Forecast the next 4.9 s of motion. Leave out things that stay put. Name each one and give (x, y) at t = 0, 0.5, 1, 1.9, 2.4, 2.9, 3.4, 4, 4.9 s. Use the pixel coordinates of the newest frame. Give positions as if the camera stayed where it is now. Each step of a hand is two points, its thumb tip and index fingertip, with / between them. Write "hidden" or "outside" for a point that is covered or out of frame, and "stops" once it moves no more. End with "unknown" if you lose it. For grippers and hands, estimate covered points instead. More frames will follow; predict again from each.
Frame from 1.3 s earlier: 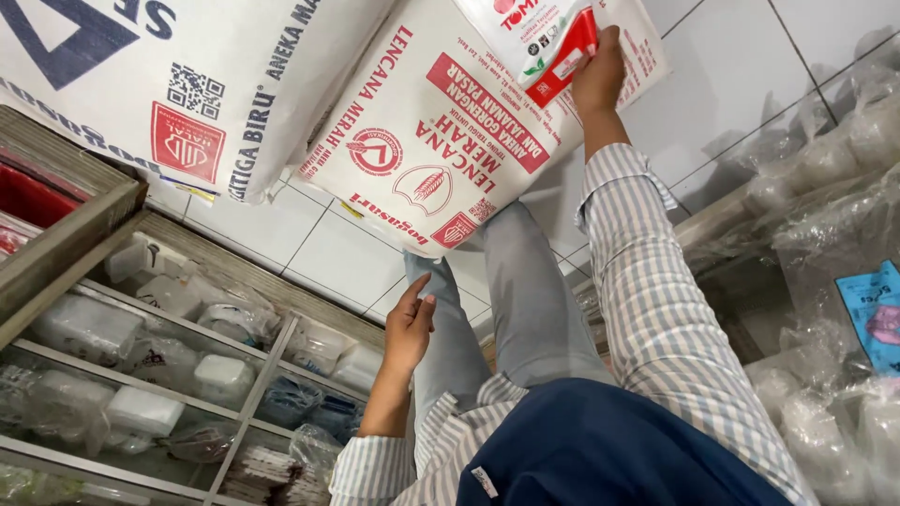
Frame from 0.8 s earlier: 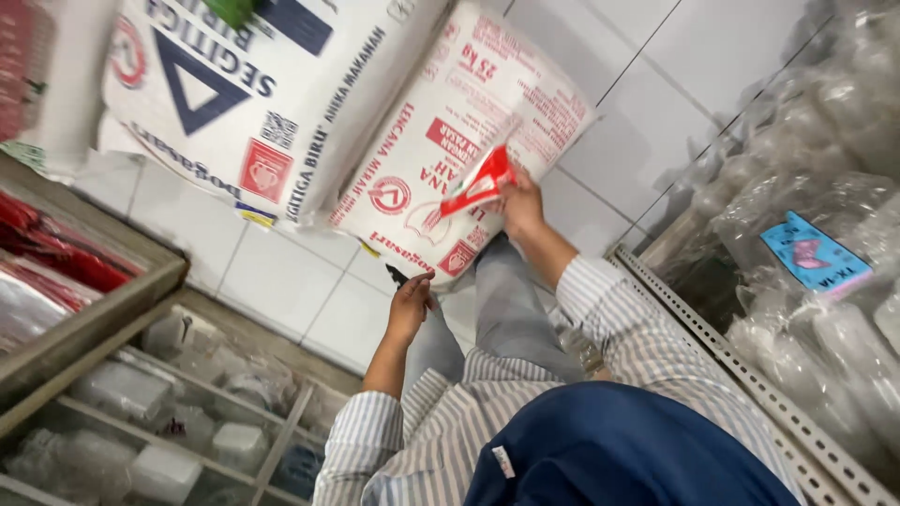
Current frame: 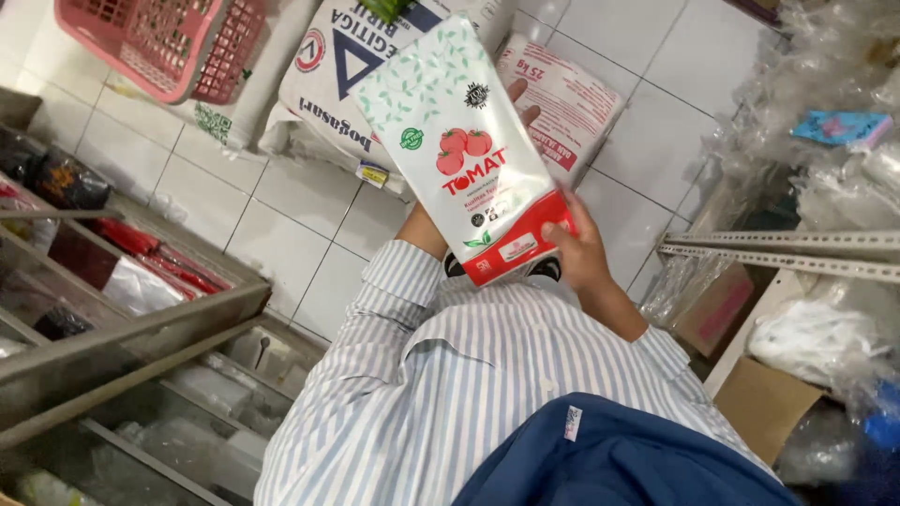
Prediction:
white and red TOMAT plastic bag pack: (458, 152) (572, 271) (643, 322) (751, 463) (828, 499) (845, 491) outside outside outside
left hand: (468, 105)/(499, 91) (612, 254)/(640, 234) (699, 311)/(726, 277) (742, 423)/(764, 406) (787, 450)/(810, 447) (864, 484)/(865, 471) outside (770, 505)/(814, 494) outside
right hand: (548, 220)/(556, 181) (502, 278)/(522, 224) (578, 363)/(618, 337) (764, 504)/(783, 479) (685, 440)/(776, 462) (655, 397)/(732, 448) outside outside (677, 449)/(751, 462)

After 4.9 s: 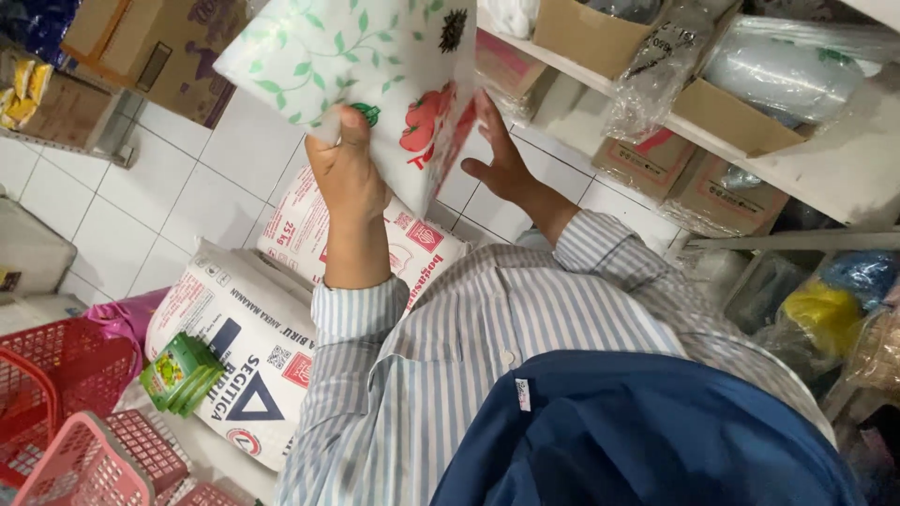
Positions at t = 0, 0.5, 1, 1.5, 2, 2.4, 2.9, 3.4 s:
white and red TOMAT plastic bag pack: (394, 91) (366, 63) outside outside outside outside outside outside
left hand: (353, 107)/(364, 96) (301, 54)/(284, 23) outside outside outside outside (522, 24)/outside (439, 189)/(442, 169)
right hand: (461, 166)/(475, 99) (496, 140)/(488, 123) (470, 119)/(454, 105) outside (537, 34)/outside (513, 54)/(522, 19) (561, 87)/(565, 63) (552, 153)/(538, 141)

